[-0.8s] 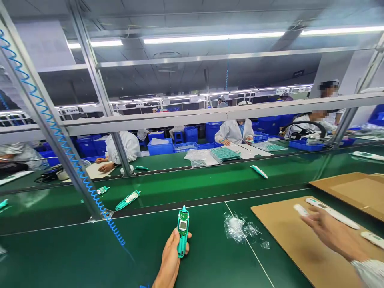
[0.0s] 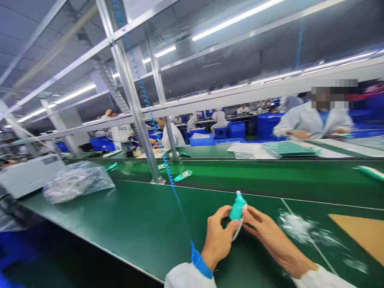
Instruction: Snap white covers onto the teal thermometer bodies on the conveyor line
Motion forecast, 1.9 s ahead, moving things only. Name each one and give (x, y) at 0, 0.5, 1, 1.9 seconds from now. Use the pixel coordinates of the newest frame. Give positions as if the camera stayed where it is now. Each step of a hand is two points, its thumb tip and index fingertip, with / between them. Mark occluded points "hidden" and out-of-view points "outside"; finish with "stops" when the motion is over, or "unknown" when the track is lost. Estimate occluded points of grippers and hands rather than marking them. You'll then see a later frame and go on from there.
teal thermometer body: (238, 210) (236, 192) (239, 196) (239, 196)
white thermometer cover: (238, 228) (239, 210) (239, 197) (240, 196)
left hand: (237, 221)/(236, 209) (236, 195)/(239, 189) (239, 205)/(238, 197) (238, 201)/(238, 198)
right hand: (241, 207)/(234, 204) (241, 187)/(236, 189) (249, 187)/(242, 188) (248, 188)/(241, 190)

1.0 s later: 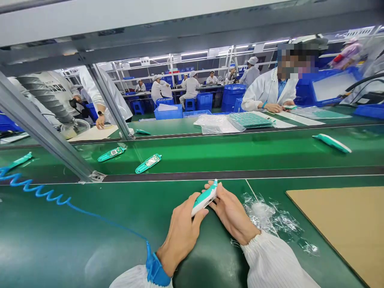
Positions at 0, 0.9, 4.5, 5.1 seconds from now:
white thermometer cover: (205, 203) (209, 203) (233, 143) (233, 143)
teal thermometer body: (148, 163) (148, 163) (203, 199) (185, 189)
left hand: (205, 209)/(204, 194) (203, 205)/(204, 196) (197, 211)/(198, 202) (182, 190)/(186, 189)
right hand: (219, 183)/(210, 182) (217, 185)/(208, 186) (209, 196)/(211, 194) (239, 195)/(239, 202)

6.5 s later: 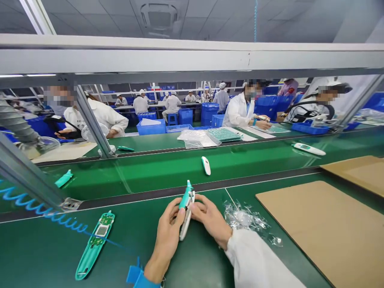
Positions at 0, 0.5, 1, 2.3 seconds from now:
teal thermometer body: (185, 200) (191, 207) (194, 207) hidden
white thermometer cover: (187, 219) (194, 211) (197, 211) (202, 163)
left hand: (184, 207)/(182, 198) (195, 217)/(190, 204) (194, 217)/(194, 210) (100, 241)/(91, 245)
right hand: (194, 203)/(191, 197) (203, 198)/(196, 196) (206, 197)/(197, 198) (195, 212)/(192, 205)

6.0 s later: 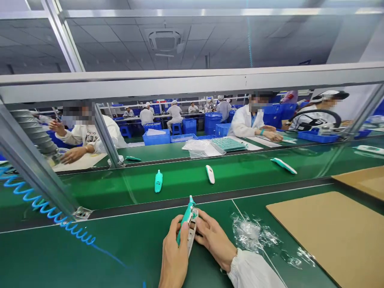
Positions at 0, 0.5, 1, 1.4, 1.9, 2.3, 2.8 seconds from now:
teal thermometer body: (186, 222) (190, 222) (198, 221) (198, 224) (202, 223) (203, 214) hidden
white thermometer cover: (192, 232) (196, 225) (199, 229) (200, 231) (204, 230) (194, 228) (141, 178)
teal thermometer body: (158, 181) (158, 181) (158, 181) (158, 181) (158, 181) (158, 181) (193, 172)
left hand: (187, 219)/(185, 216) (192, 224)/(188, 217) (199, 232)/(194, 220) (203, 237)/(197, 229) (201, 237)/(199, 223) (195, 233)/(194, 236) (143, 181)/(142, 181)
right hand: (197, 216)/(192, 208) (202, 216)/(198, 206) (208, 208)/(200, 212) (209, 209)/(200, 210) (210, 209)/(203, 214) (204, 215)/(198, 218) (191, 178)/(194, 176)

